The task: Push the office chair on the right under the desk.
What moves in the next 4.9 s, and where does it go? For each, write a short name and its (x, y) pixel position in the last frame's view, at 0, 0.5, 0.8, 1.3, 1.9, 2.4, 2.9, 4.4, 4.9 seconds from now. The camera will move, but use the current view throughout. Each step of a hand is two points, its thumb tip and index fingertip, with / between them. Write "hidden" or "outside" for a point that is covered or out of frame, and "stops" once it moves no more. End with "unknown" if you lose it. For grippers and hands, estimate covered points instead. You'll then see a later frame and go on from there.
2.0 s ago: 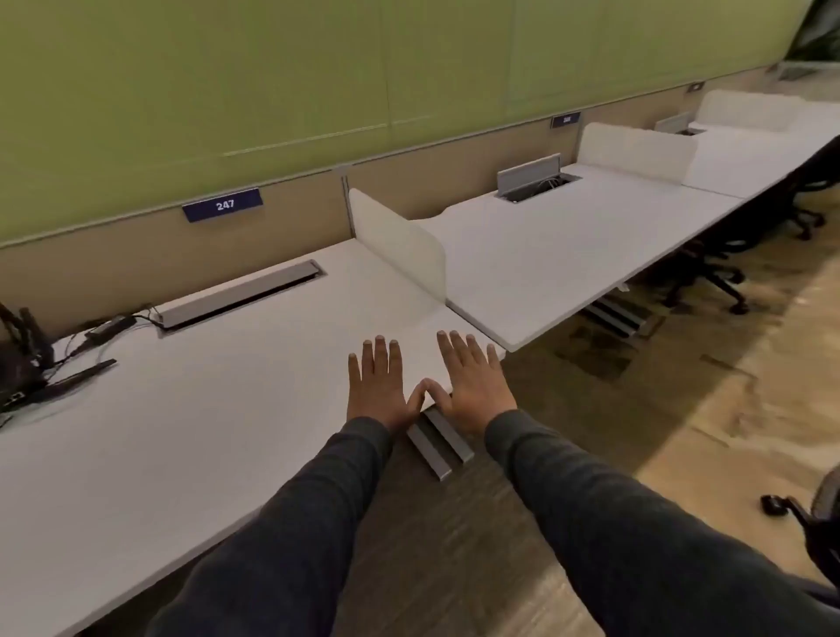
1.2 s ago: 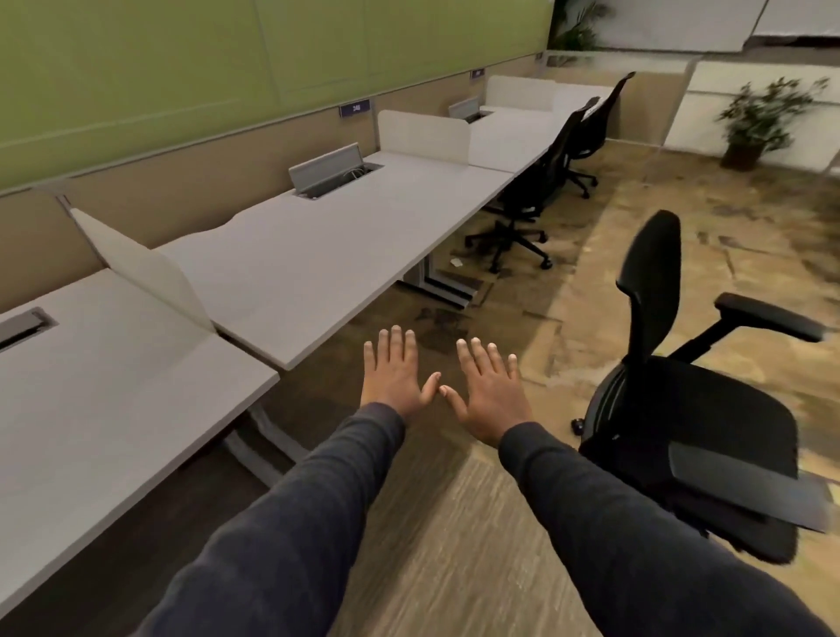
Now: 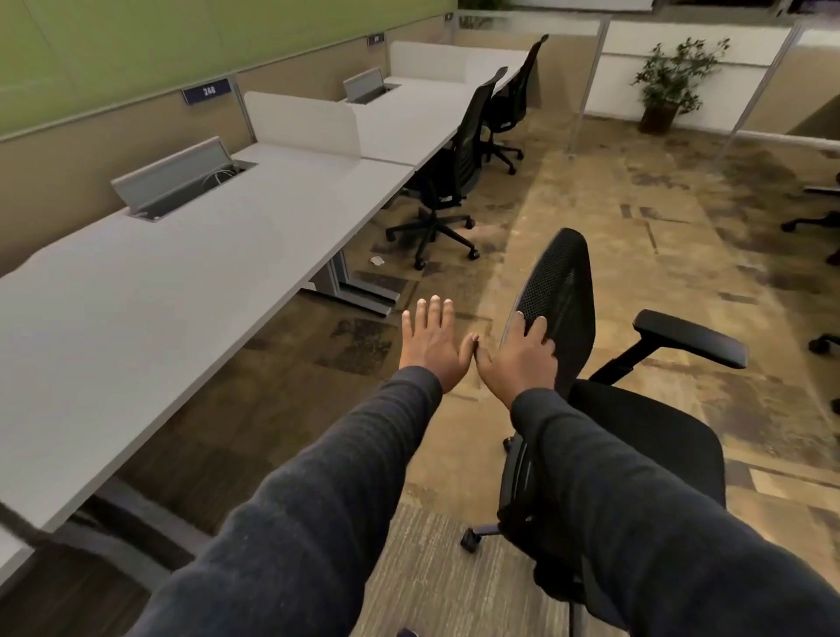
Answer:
black mesh-back office chair: (610, 414) (597, 426) (603, 469) (602, 481) (579, 476) (508, 446) (403, 435) (265, 408) (260, 414)
left hand: (470, 333)/(444, 301) (488, 386)/(451, 353) (536, 397)/(497, 359) (590, 425)/(556, 431) (567, 413)/(529, 421) (490, 418)/(463, 427) (340, 422)/(318, 433) (196, 344)/(171, 379) (194, 371)/(149, 382)
right hand: (482, 342)/(521, 320) (508, 404)/(531, 371) (577, 514)/(599, 461) (661, 554)/(668, 498) (632, 508)/(621, 462) (558, 493)/(559, 443) (417, 460)/(426, 408) (246, 322)/(239, 297) (246, 343)/(243, 307)

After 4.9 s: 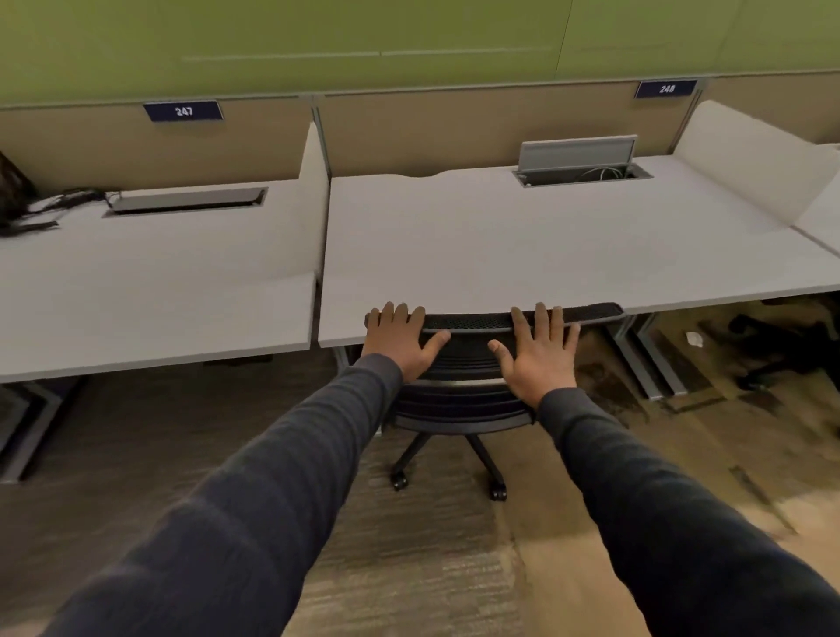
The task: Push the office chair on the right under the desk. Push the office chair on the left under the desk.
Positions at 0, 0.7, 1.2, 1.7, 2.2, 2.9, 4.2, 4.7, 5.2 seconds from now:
black mesh-back office chair: (466, 384) (379, 403) stops
left hand: (444, 332)/(418, 313) (153, 476)/(131, 423) outside outside outside outside outside outside outside
right hand: (494, 341)/(519, 309) (206, 486)/(249, 424) outside outside outside outside outside outside outside

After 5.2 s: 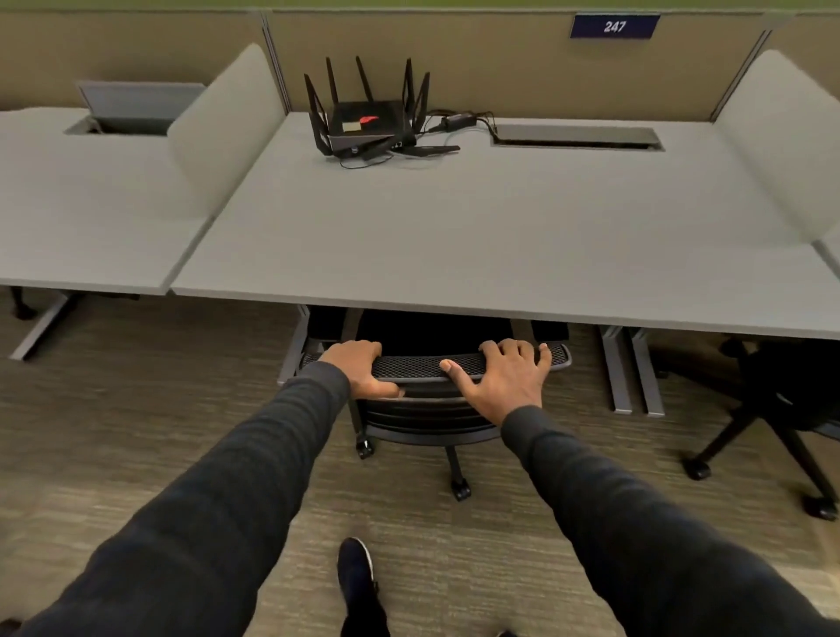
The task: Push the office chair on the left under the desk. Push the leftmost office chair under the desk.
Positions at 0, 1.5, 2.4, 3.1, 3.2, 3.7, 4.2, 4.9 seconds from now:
black mesh-back office chair: (427, 387) (420, 330) stops
left hand: (402, 392)/(380, 368) (217, 458)/(205, 384) outside outside outside outside outside outside
right hand: (449, 360)/(484, 355) (209, 454)/(270, 402) outside outside outside outside outside outside

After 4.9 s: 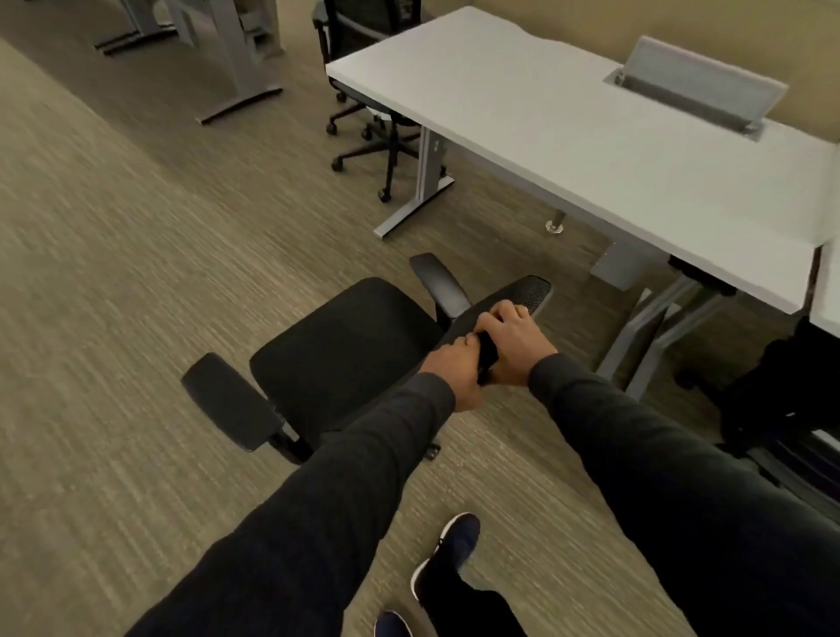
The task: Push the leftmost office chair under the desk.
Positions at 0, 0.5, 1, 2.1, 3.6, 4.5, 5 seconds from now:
black mesh-back office chair: (381, 361) (422, 277) (439, 228) (432, 176) (485, 240) (509, 248) (634, 301)
left hand: (476, 384)/(472, 345) (484, 307)/(489, 270) (461, 240)/(476, 210) (408, 98)/(382, 86) (461, 137)/(444, 140) (490, 140)/(470, 143) (544, 163)/(522, 153)
right hand: (476, 385)/(477, 333) (483, 301)/(499, 260) (476, 235)/(492, 216) (442, 137)/(470, 135) (531, 208)/(545, 197) (574, 209)/(587, 175) (585, 218)/(633, 190)

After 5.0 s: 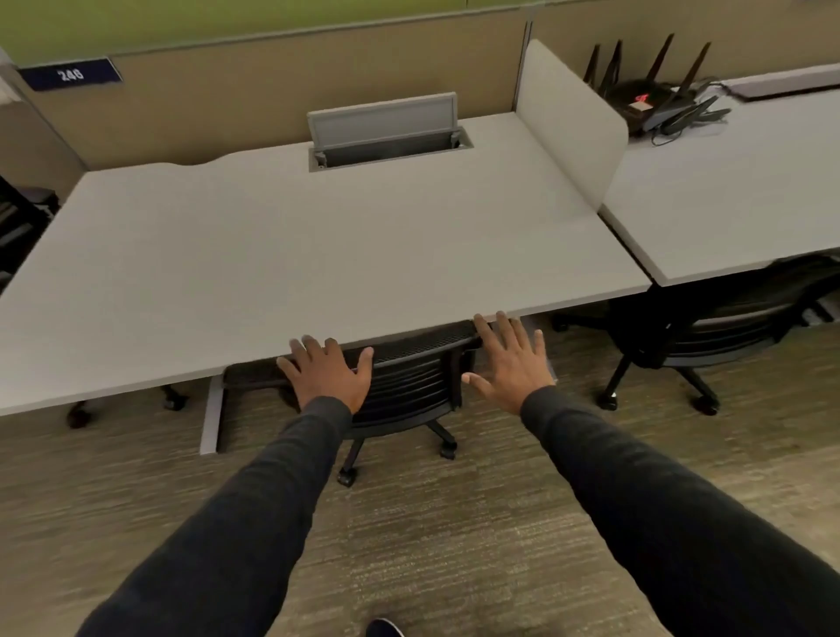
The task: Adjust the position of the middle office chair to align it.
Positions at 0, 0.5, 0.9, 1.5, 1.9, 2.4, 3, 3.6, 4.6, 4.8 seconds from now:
black mesh-back office chair: (702, 322) (702, 322) (702, 322) (702, 322) (702, 322) (702, 322) (725, 326) (777, 331) (809, 317) (806, 312)
left hand: (367, 351)/(327, 346) (617, 348)/(559, 322) (746, 320)/(683, 293) (838, 243)/(769, 229) outside/(806, 226) outside/(804, 241) (820, 239)/(792, 263) outside outside outside
right hand: (463, 374)/(480, 313) (678, 355)/(708, 302) (816, 323)/outside outside outside outside outside outside outside outside

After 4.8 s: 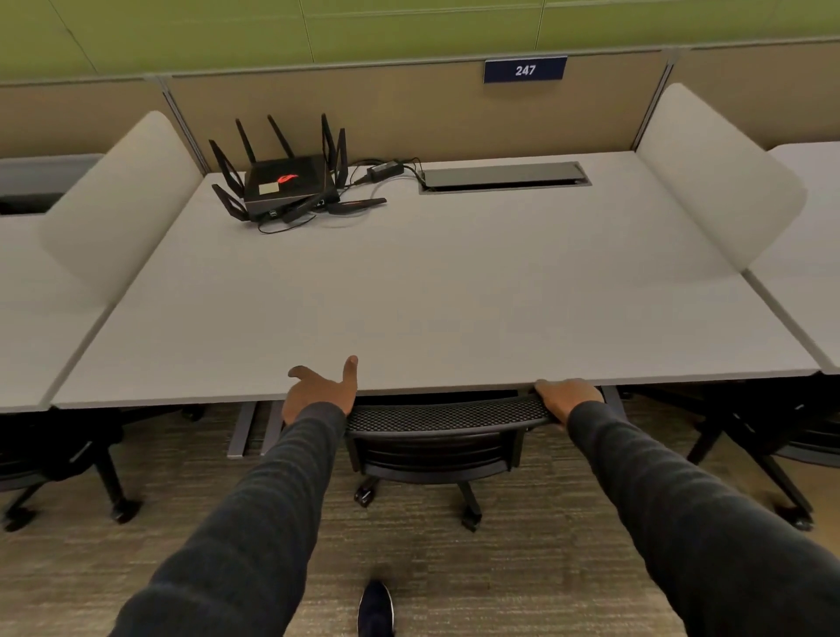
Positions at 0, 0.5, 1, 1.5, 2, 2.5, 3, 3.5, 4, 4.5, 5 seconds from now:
black mesh-back office chair: (787, 420) (787, 420) (787, 420) (787, 420) (787, 420) outside outside outside outside outside outside
black mesh-back office chair: (436, 440) (438, 435) (480, 424) stops
left hand: (354, 358)/(290, 370) (368, 363)/(311, 374) (538, 379)/(478, 374) (761, 366)/(684, 350) outside outside outside outside outside outside outside
right hand: (539, 385)/(548, 403) (540, 377)/(552, 403) (657, 415)/(678, 414) outside outside outside outside outside outside outside outside

